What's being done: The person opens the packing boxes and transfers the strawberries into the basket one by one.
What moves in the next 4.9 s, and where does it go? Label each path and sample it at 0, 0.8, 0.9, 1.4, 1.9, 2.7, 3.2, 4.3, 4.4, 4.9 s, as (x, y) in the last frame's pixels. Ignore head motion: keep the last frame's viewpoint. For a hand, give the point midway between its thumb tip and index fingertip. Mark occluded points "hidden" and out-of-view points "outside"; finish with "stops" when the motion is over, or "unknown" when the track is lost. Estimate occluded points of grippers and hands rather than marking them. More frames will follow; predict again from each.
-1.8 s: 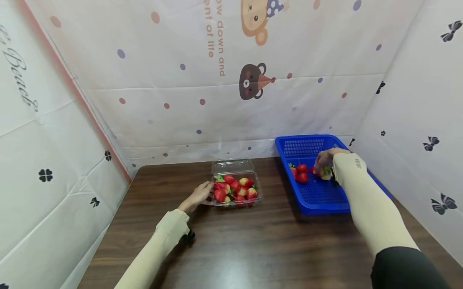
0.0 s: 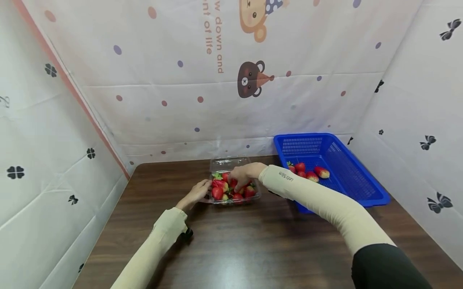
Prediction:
small red strawberry: (234, 182) (307, 131) (314, 133) (317, 164) (310, 170) stops
red strawberry with pale top: (244, 180) (244, 180) (244, 180) (244, 180) (244, 180) (244, 180) (243, 178) (323, 139) (330, 152) (328, 180)
right hand: (233, 190) (307, 135) (312, 137) (315, 165) (309, 160) (244, 173) (243, 181) (320, 140) (329, 153) (330, 172)

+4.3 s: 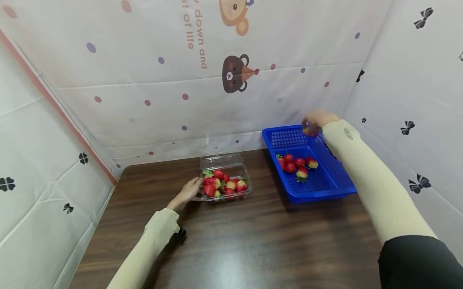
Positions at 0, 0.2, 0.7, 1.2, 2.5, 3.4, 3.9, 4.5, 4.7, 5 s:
red strawberry with pale top: (310, 131) (317, 144) (317, 172) (309, 175) stops
red strawberry with green leaves: (242, 185) (242, 185) (242, 185) (242, 185) (238, 187) (294, 122) (307, 158) (305, 161) stops
right hand: (307, 133) (316, 145) (319, 163) unknown

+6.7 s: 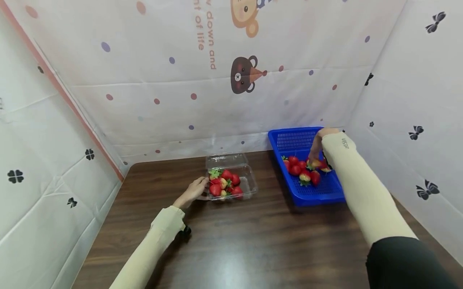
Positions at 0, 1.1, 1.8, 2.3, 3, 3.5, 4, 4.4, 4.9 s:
red strawberry: (227, 174) (227, 174) (226, 174) (232, 174) (316, 141) (321, 166) (322, 172) stops
round red strawberry: (235, 180) (235, 180) (235, 180) (235, 180) (235, 180) (235, 180) (235, 180) (235, 180) (249, 180)

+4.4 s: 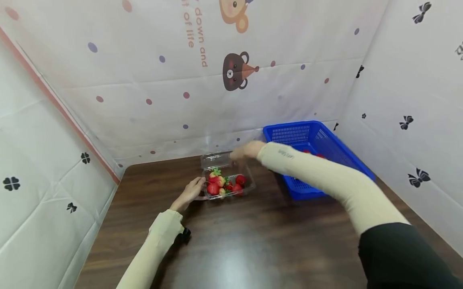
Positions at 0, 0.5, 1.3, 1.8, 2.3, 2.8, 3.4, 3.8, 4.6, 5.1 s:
round red strawberry: (240, 180) (243, 178) (291, 170) (317, 165) (319, 169) stops
red strawberry: hidden hidden (236, 189) (236, 189) (236, 189) (236, 189) (238, 179) (277, 131) (305, 160) (306, 162)
right hand: (240, 170) (243, 185) unknown

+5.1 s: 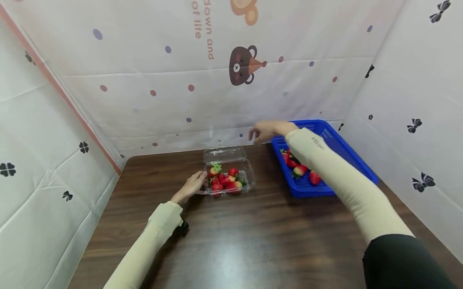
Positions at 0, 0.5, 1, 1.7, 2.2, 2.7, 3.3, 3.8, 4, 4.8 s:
small red strawberry: (233, 172) (233, 172) (238, 159) (298, 120) (310, 164) (308, 167) hidden hidden hidden hidden
red strawberry with pale leafy top: (229, 181) (229, 181) (229, 181) (229, 181) (229, 181) (229, 181) (232, 177) (230, 173) (253, 142) (310, 155)
right hand: (254, 143) (233, 178) (242, 164) (299, 126) (316, 162) (287, 133) (228, 179) (234, 176) (257, 146) (320, 151)

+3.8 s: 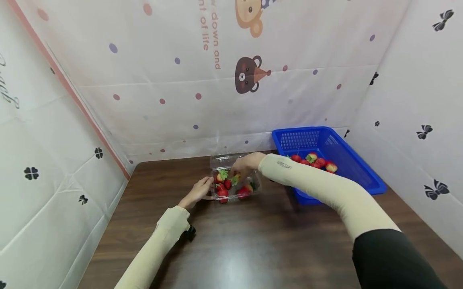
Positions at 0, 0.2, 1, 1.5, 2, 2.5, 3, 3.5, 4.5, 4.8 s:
red strawberry with pale leafy top: (235, 177) (257, 147) (315, 160) (312, 160) (312, 160) (312, 160) (312, 160) hidden hidden hidden
large red strawberry with dark leaves: (245, 190) (245, 190) (245, 190) (245, 190) (245, 190) (245, 193) (243, 193) (254, 149) (313, 160) (312, 158)
right hand: (239, 181) (262, 151) (325, 156) unknown

